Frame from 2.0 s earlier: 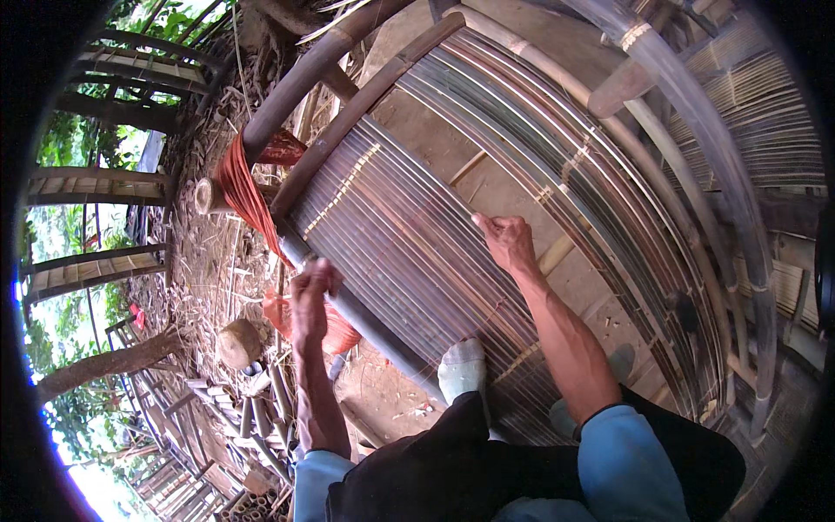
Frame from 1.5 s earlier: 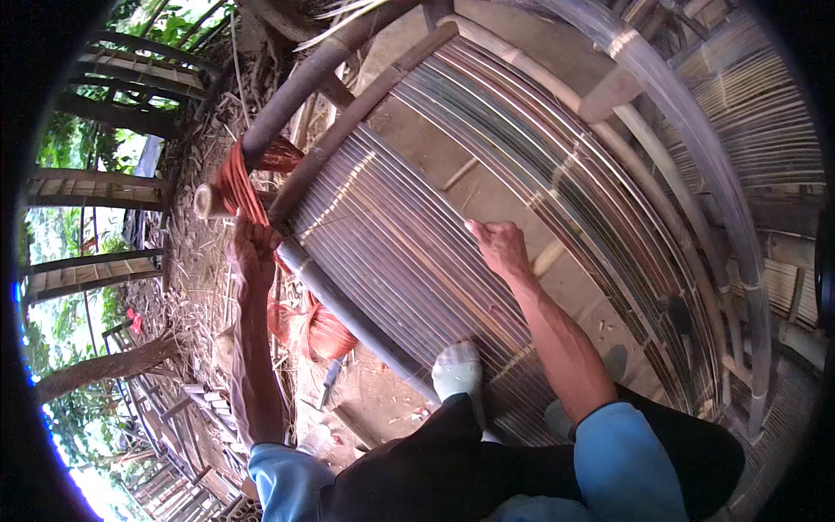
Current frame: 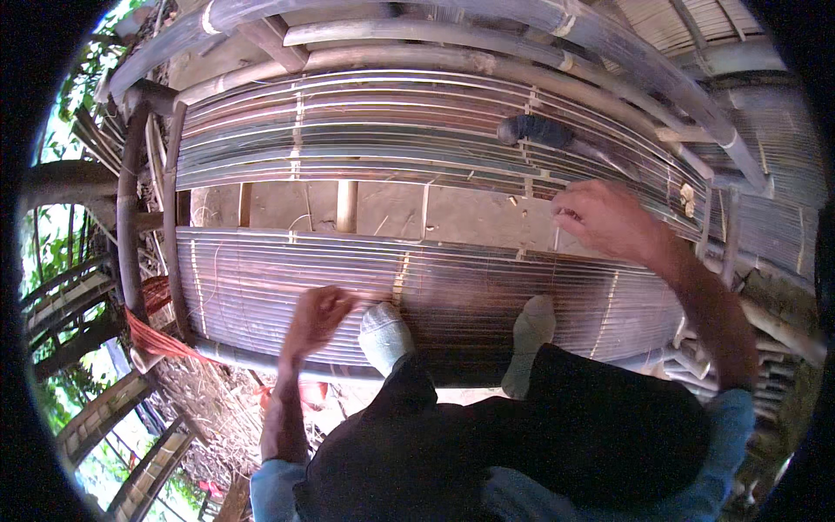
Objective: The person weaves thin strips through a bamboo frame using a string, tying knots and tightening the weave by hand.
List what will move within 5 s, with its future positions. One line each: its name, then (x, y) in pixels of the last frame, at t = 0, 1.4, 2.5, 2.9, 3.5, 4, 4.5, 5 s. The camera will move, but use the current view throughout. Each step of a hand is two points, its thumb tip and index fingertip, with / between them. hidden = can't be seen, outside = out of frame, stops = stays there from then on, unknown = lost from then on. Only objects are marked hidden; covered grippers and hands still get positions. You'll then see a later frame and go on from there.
thin orange-red string: (391, 295) (416, 242) (370, 330) (332, 336) (397, 275) (332, 355) (409, 254) (388, 268)
left hand: (349, 301)/(348, 303) (436, 241)/(426, 186) (170, 484)/(158, 474) (210, 474)/(197, 474) (373, 295)/(367, 291) (257, 432)/(252, 429) (403, 274)/(392, 265) (346, 271)/(374, 285)
right hand: (563, 220)/(563, 211) (453, 237)/(444, 239) (475, 162)/(471, 164) (454, 220)/(455, 211) (451, 245)/(460, 246) stops

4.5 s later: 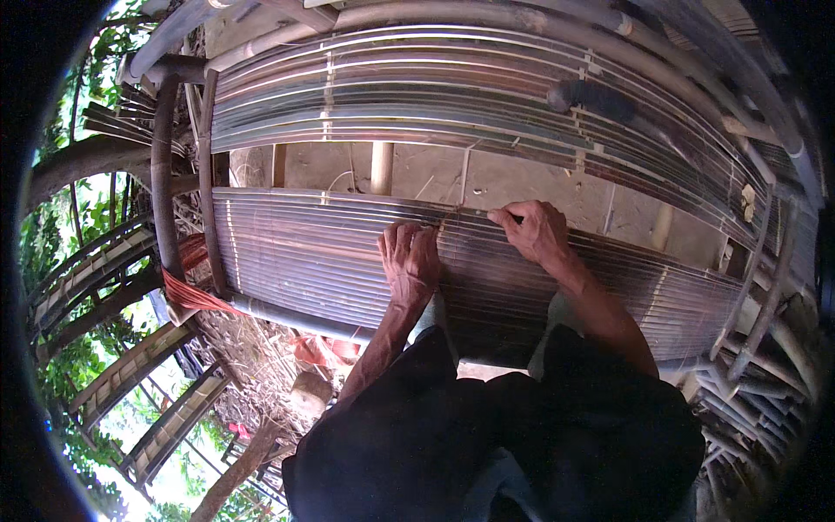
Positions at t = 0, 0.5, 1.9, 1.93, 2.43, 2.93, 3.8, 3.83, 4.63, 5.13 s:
thin orange-red string: (450, 219) (424, 233) (490, 234) (494, 235) (573, 265) (611, 285) (660, 317) (661, 316) (649, 289) (589, 207)
left hand: (442, 240)/(432, 229) (378, 235)/(407, 250) (419, 216)/(401, 192) (445, 217)/(433, 190) (516, 218)/(505, 211) (511, 216)/(501, 209) (609, 216)/(615, 234) (604, 220)/(610, 238) (500, 192)/(498, 201) (562, 208)/(555, 204)
right hand: (493, 217)/(503, 219) (496, 214)/(504, 216) (554, 268)/(583, 248) (550, 269)/(580, 248) (590, 286)/(589, 283) (680, 365)/(679, 360) (698, 415)/(706, 410) (702, 406)/(712, 397) (657, 326)/(665, 300) (609, 218)/(605, 202)

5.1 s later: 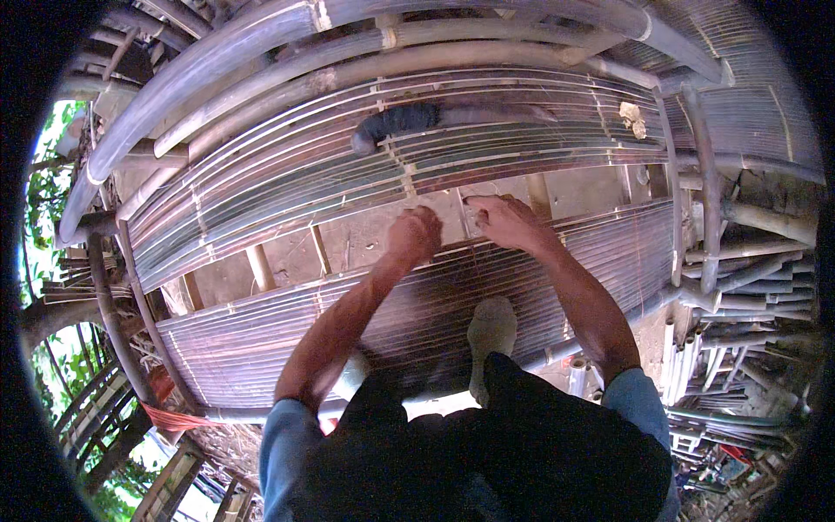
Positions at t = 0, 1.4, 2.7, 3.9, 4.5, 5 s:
thin orange-red string: (459, 215) (323, 320) (470, 254) (479, 273) (480, 262) (447, 280)
left hand: (435, 230)/(429, 229) (116, 395)/(107, 388) (428, 364)/(435, 345) (461, 405)/(454, 400) (442, 408)/(427, 407) (283, 450)/(280, 449)
right hand: (479, 217)/(471, 204) (603, 211)/(597, 219) (463, 207)/(465, 203) (475, 221)/(478, 211) (447, 334)/(475, 323) (473, 245)/(478, 234)

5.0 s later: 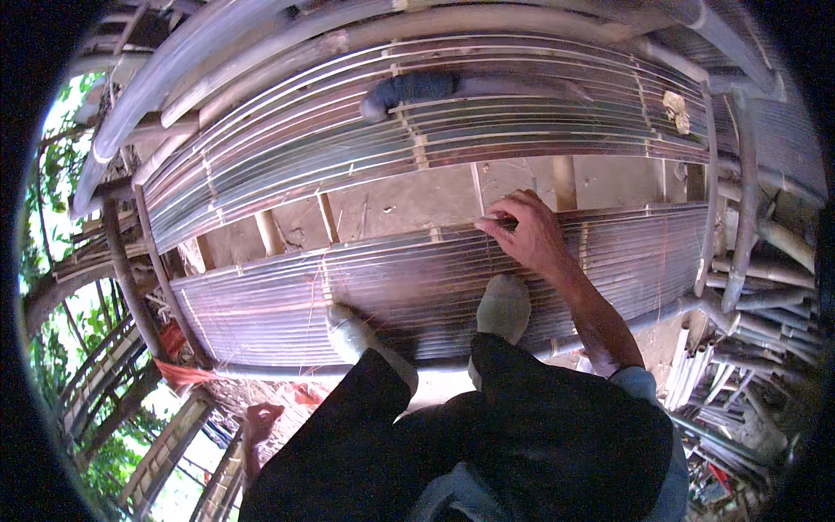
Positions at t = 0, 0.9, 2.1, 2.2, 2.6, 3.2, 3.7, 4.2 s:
thin orange-red string: (457, 254) (467, 235) (509, 221) (504, 225) (495, 224) (489, 223) (497, 225) (508, 230)
left hand: (282, 410)/(280, 409) (445, 223)/(443, 219) (498, 226)/(500, 221) (493, 226)/(494, 220) (490, 224)/(489, 219) (484, 227)/(482, 202) (488, 231)/(489, 214) (483, 227)/(500, 205)
right hand: (485, 224)/(492, 211) (488, 202)/(498, 200) (519, 225)/(525, 214) (513, 228)/(520, 224) (502, 231)/(500, 230) (499, 229)/(506, 225) (508, 228)/(511, 222) (520, 239)/(521, 232)

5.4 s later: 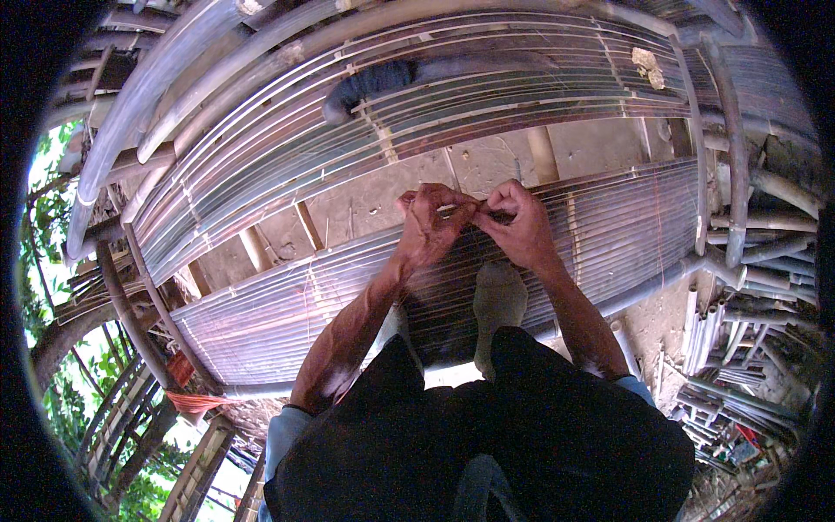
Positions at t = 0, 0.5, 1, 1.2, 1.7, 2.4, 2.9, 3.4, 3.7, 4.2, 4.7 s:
thin orange-red string: (479, 206) (470, 207) (473, 207) (471, 209) (474, 205) (474, 228) (465, 229) (466, 215) (461, 211) (462, 212) (473, 227)
left hand: (470, 213)/(472, 207) (467, 216)/(465, 190) (465, 211)/(458, 184) (465, 212)/(459, 185) (463, 208)/(459, 198) (460, 241)/(460, 236) (460, 231)/(468, 233) (461, 226)/(461, 225) (458, 223)/(457, 218) (456, 218)/(456, 213) (462, 227)/(461, 219)
right hand: (480, 212)/(490, 202) (480, 216)/(480, 205) (482, 210)/(486, 204) (473, 215)/(478, 206) (481, 206)/(481, 204) (493, 220)/(492, 226) (474, 242)/(471, 241) (475, 222)/(479, 215) (473, 218)/(466, 204) (466, 221)/(475, 202) (482, 234)/(501, 231)

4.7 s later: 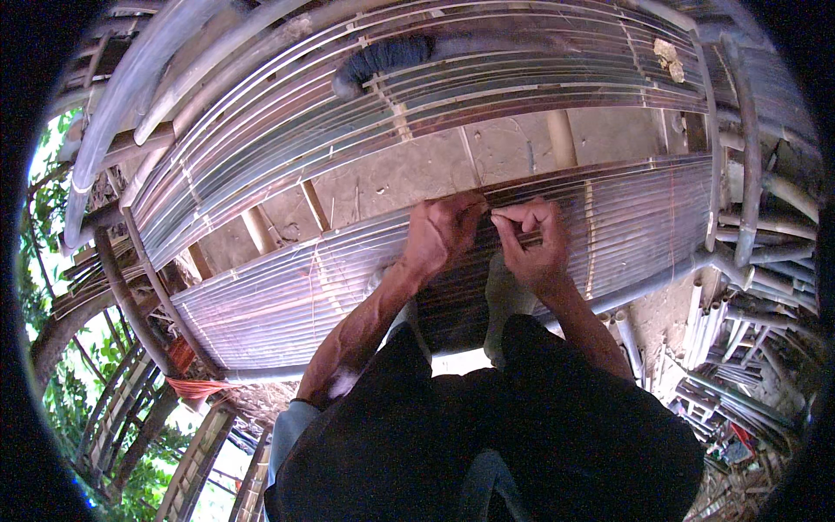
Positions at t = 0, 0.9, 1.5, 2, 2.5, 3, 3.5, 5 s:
thin orange-red string: (489, 211) (472, 211) (471, 271) (487, 229) (409, 275) (491, 218) hidden (653, 189)
left hand: (477, 211)/(476, 203) (431, 271)/(431, 261) (371, 407)/(374, 415) (362, 379)/(368, 403) (303, 247)/(301, 246) (375, 161)/(369, 157) (314, 202)/(316, 197) (641, 196)/(646, 182)
right hand: (499, 219)/(519, 217) (507, 180)/(523, 177) (453, 292)/(464, 265) (451, 314)/(487, 303) (440, 310)/(440, 294) (539, 292)/(542, 279) (523, 232)/(529, 224) (656, 207)/(667, 201)

